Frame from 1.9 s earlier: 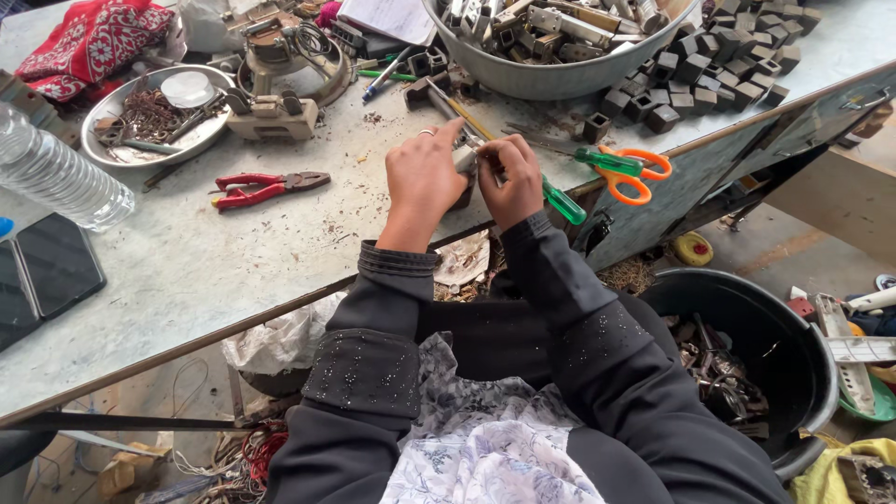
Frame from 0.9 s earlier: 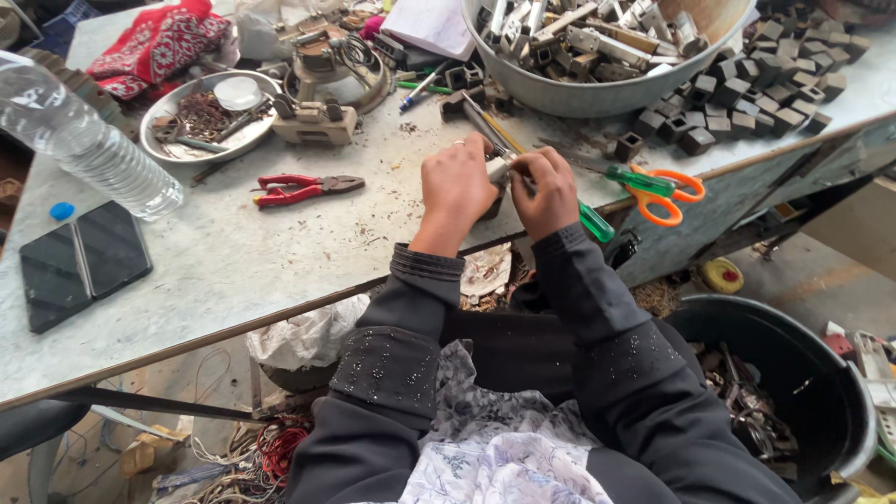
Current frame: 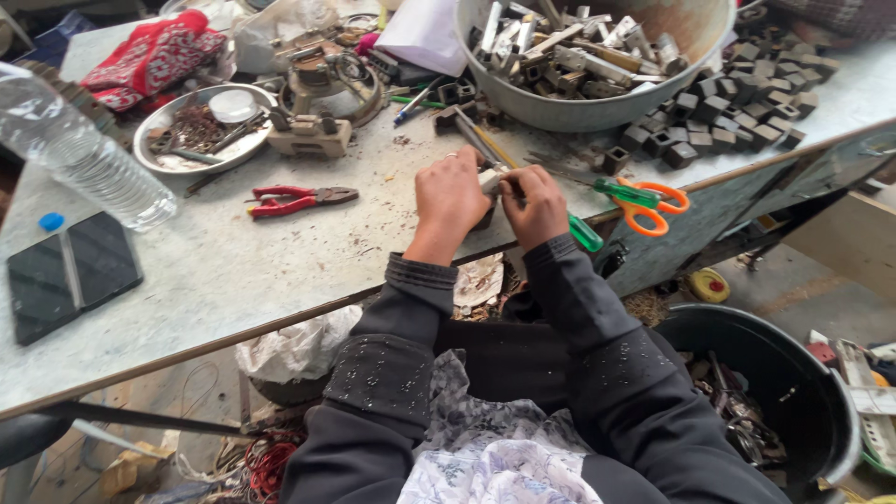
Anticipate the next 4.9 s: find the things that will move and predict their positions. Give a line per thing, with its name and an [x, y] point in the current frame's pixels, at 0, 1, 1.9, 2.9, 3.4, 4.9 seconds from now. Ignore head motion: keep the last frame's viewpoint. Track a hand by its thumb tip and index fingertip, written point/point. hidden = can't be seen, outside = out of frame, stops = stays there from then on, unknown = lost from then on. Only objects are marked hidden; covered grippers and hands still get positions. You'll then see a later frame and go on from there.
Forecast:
left hand: [481, 194]/[471, 162] [486, 197]/[467, 160] [485, 199]/[458, 165] stops
right hand: [504, 183]/[507, 174] [515, 182]/[513, 175] [532, 197]/[527, 193] [506, 196]/[499, 172] [513, 195]/[509, 187] [508, 197]/[508, 184]

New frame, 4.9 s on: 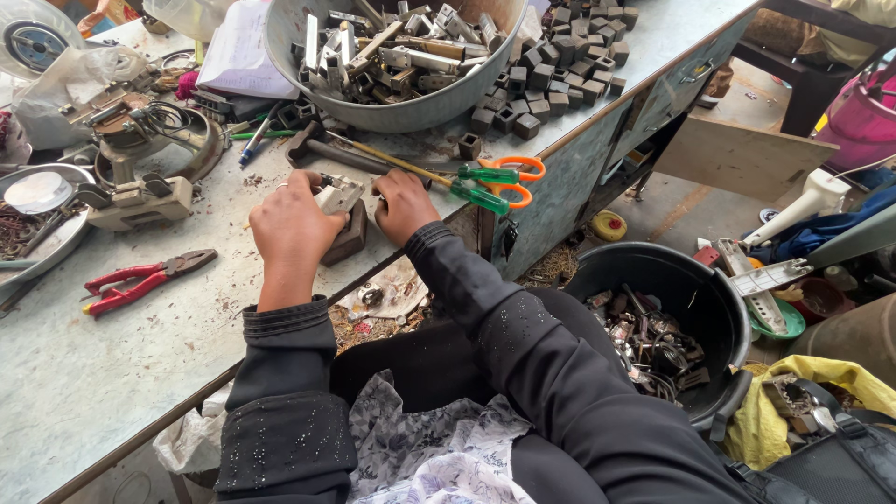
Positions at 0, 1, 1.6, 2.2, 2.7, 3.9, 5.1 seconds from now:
left hand: [345, 217]/[311, 184] [347, 216]/[313, 183] [346, 215]/[313, 182] [351, 213]/[312, 186] [350, 209]/[316, 180] [350, 206]/[320, 176] [358, 228]/[341, 154]
right hand: [382, 204]/[377, 192] [387, 204]/[382, 198] [384, 202]/[386, 195] [388, 195]/[385, 189] [390, 197]/[388, 191] [394, 198]/[381, 191] [372, 198]/[359, 161]

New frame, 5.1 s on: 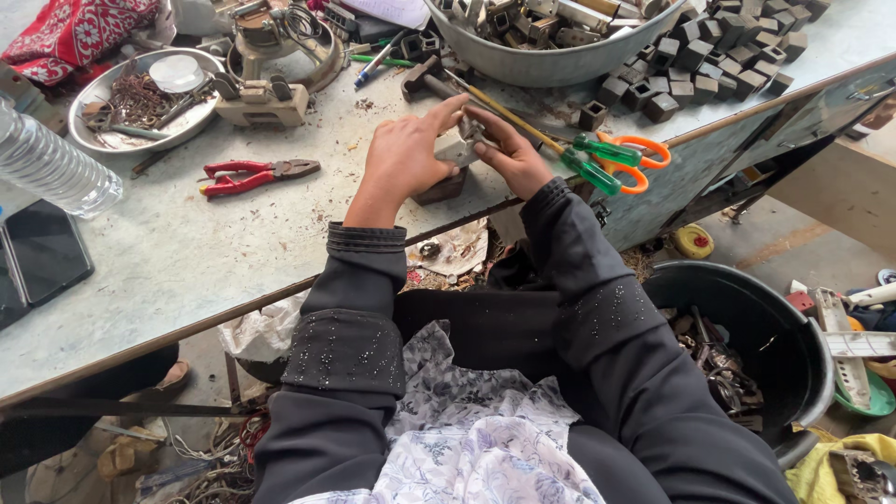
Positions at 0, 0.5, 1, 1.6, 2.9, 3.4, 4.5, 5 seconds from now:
off-white ceramic fuse base: [454, 150] [454, 143] [444, 133] [427, 146] [434, 133] [418, 139] hidden hidden
small metal terminal clip: [472, 130] [497, 137] [494, 140] hidden [488, 129] stops
left hand: [454, 175]/[459, 94] [453, 167]/[452, 130] [447, 150]/[429, 124] [421, 125]/[397, 92] [441, 162]/[389, 116] [416, 164]/[376, 126] unknown
right hand: [476, 148]/[472, 107] [509, 125]/[514, 113] [514, 132]/[495, 119] [480, 151]/[476, 128] [521, 114]/[519, 100] [549, 119]/[543, 105] unknown

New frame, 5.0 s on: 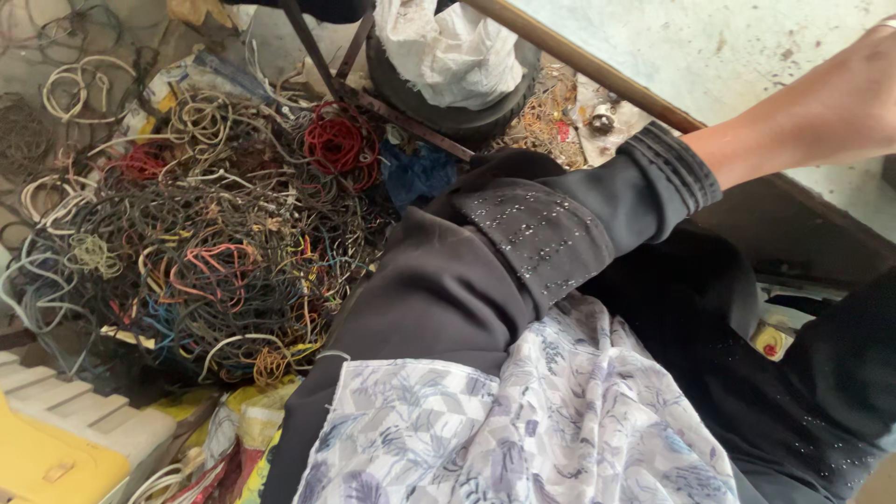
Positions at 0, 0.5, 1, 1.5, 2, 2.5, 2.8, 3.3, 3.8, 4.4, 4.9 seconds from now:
off-white ceramic fuse base: hidden outside outside outside outside outside outside outside outside outside [870, 47]
left hand: outside outside outside outside outside [893, 93]/outside outside outside outside/[865, 22] outside/[852, 8] [892, 8]/outside

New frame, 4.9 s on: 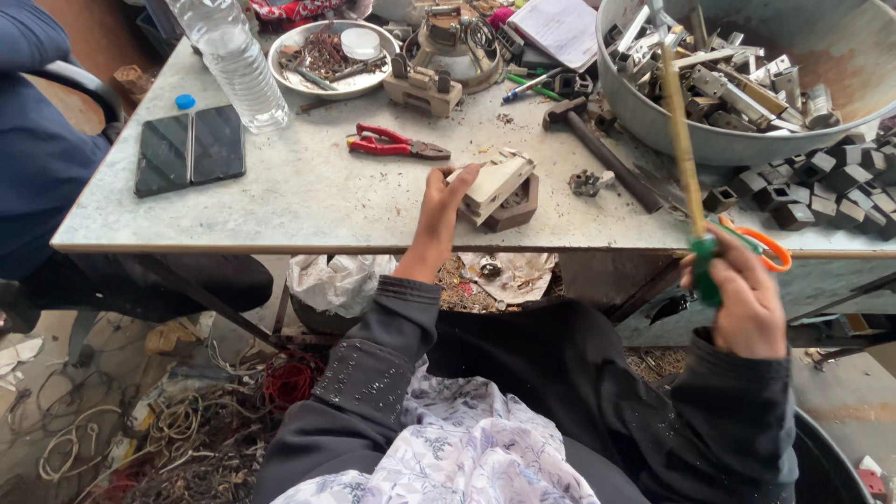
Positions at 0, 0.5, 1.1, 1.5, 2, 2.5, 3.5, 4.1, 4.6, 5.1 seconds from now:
off-white ceramic fuse base: [493, 183] [478, 201] [429, 208] [331, 247] [360, 255] [393, 255] [437, 258] [421, 242] [420, 247] [397, 246]
long yellow-shaft screwdriver with green handle: [686, 161] [600, 193] [571, 293] [531, 347] [536, 370] [560, 385] [569, 398] [556, 390] [556, 404] [535, 397]
left hand: [472, 172]/[467, 169] [474, 206]/[469, 204] [399, 213]/[438, 198] [269, 258]/[356, 225] [298, 274]/[369, 231] [331, 267]/[412, 244] [415, 289]/[435, 228] [400, 265]/[423, 218] [399, 267]/[416, 218] [371, 259]/[392, 215]
right hand: [717, 262]/[707, 230] [655, 298]/[647, 271] [662, 375]/[638, 339] [652, 415]/[619, 385] [660, 451]/[629, 416] [682, 476]/[651, 439] [692, 496]/[662, 465] outside/[649, 451] outside/[650, 459] [618, 487]/[631, 421]

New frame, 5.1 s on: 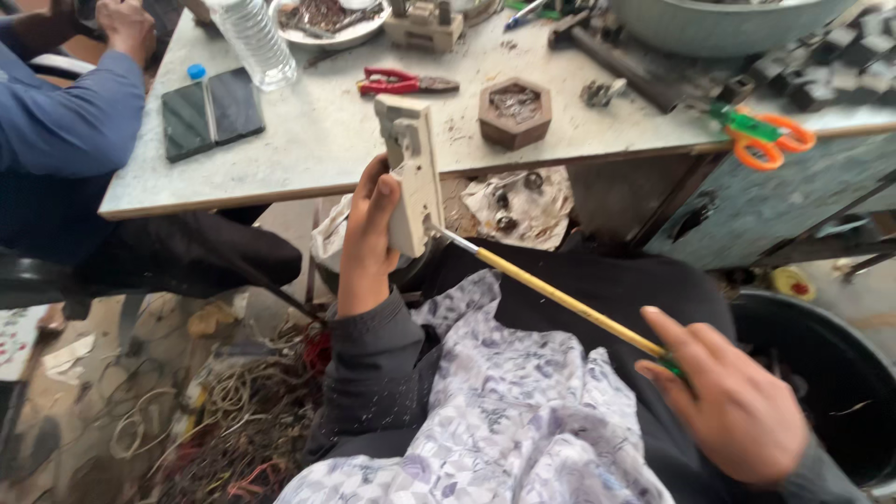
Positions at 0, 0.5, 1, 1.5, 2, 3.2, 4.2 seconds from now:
off-white ceramic fuse base: [409, 175] [387, 188] [494, 244] [500, 250] [498, 242] [346, 187] [401, 174]
long yellow-shaft screwdriver with green handle: [560, 298] [503, 223] [460, 328] [454, 343] [485, 302] [570, 293] [593, 311]
left hand: [385, 184]/[400, 150] [341, 191]/[387, 174] [464, 230]/[505, 234] [477, 234]/[512, 242] [490, 257]/[492, 230] [290, 202]/[357, 171] [353, 186]/[395, 148]
right hand: [649, 370]/[655, 309] [594, 277]/[601, 260] [521, 292]/[520, 272] [519, 301]/[516, 284] [528, 295]/[529, 268] [689, 343]/[662, 315] [716, 379]/[688, 348]

